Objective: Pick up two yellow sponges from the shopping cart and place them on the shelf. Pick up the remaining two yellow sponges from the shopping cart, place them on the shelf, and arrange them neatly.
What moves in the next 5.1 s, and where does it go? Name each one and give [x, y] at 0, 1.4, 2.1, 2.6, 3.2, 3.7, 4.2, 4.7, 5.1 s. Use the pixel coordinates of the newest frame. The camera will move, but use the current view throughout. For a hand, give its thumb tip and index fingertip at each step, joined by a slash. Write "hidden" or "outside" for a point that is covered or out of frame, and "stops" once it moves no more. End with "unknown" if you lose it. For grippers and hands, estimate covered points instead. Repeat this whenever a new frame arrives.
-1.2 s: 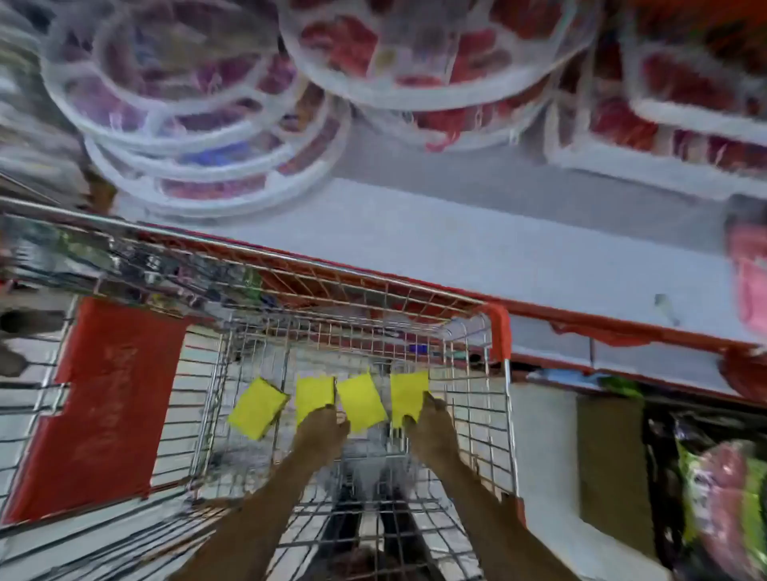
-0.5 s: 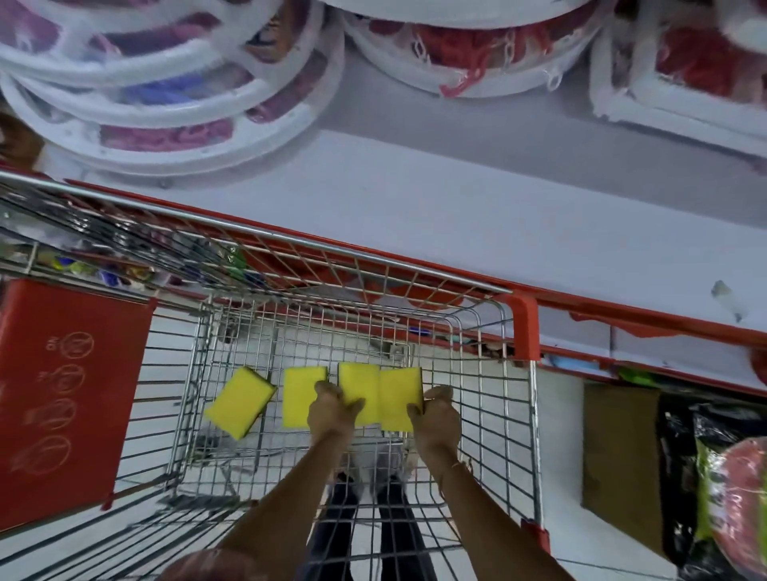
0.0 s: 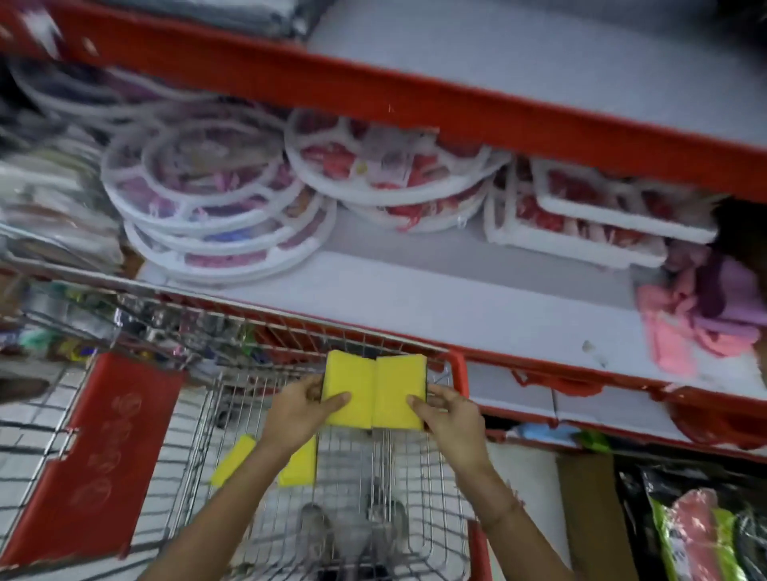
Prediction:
yellow sponge: [349, 389] [438, 62] stops
yellow sponge: [399, 392] [513, 76] stops
yellow sponge: [234, 461] [234, 461] [234, 461] [248, 457] [278, 458] [340, 397] [521, 212] outside outside
yellow sponge: [298, 462] [298, 462] [298, 462] [298, 462] [320, 451] [397, 392] [572, 219] [734, 69] [691, 105]
left hand: [349, 397]/[342, 387] [436, 18]/[417, 10] [250, 414]/[253, 409] [254, 477]/[230, 468] [287, 457]/[269, 467] [342, 403]/[334, 395] [469, 226]/[463, 230] [650, 32]/[596, 29] [630, 38]/[575, 70]
right hand: [410, 399]/[419, 388] [563, 31]/[564, 30] [330, 422]/[329, 419] [309, 472]/[324, 454] [318, 459]/[337, 448] [406, 408]/[413, 392] [594, 239]/[580, 224] [752, 65]/[753, 65] [707, 85]/[715, 83]

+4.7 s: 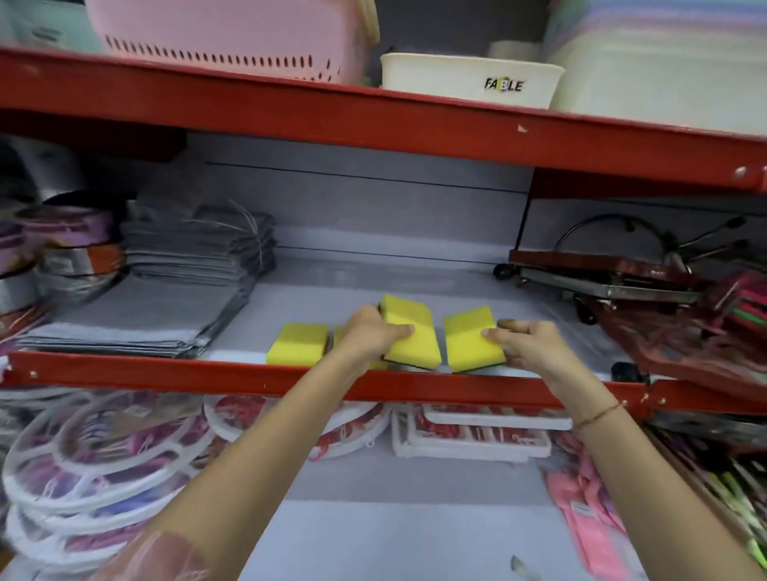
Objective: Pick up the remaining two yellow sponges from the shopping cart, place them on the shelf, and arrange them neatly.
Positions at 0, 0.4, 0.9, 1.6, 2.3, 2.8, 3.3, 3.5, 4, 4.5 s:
yellow sponge: [340, 338] [340, 338] [340, 338] [353, 349] [346, 350] [353, 350] [358, 350] [356, 350] [355, 351] [365, 349]
yellow sponge: [411, 333] [415, 349] [383, 356] [383, 356] [383, 356] [383, 356] [396, 356] [393, 355] [405, 353] [405, 353]
yellow sponge: [472, 339] [467, 354] [467, 351] [467, 351] [467, 351] [467, 351] [467, 351] [467, 351] [462, 360] [452, 357]
left hand: [416, 326]/[393, 320] [411, 325]/[387, 343] [306, 344]/[308, 320] [325, 358]/[321, 333] [320, 359]/[317, 335] [327, 351]/[318, 323] [345, 361]/[340, 339] [344, 362]/[339, 339] [351, 356]/[342, 327] [381, 362]/[382, 343]
right hand: [484, 334]/[495, 327] [476, 338]/[487, 333] [350, 339]/[359, 328] [352, 354]/[359, 337] [344, 359]/[351, 342] [370, 336]/[374, 325] [403, 359]/[403, 345] [398, 359]/[399, 345] [444, 339]/[442, 333] [457, 365]/[457, 354]

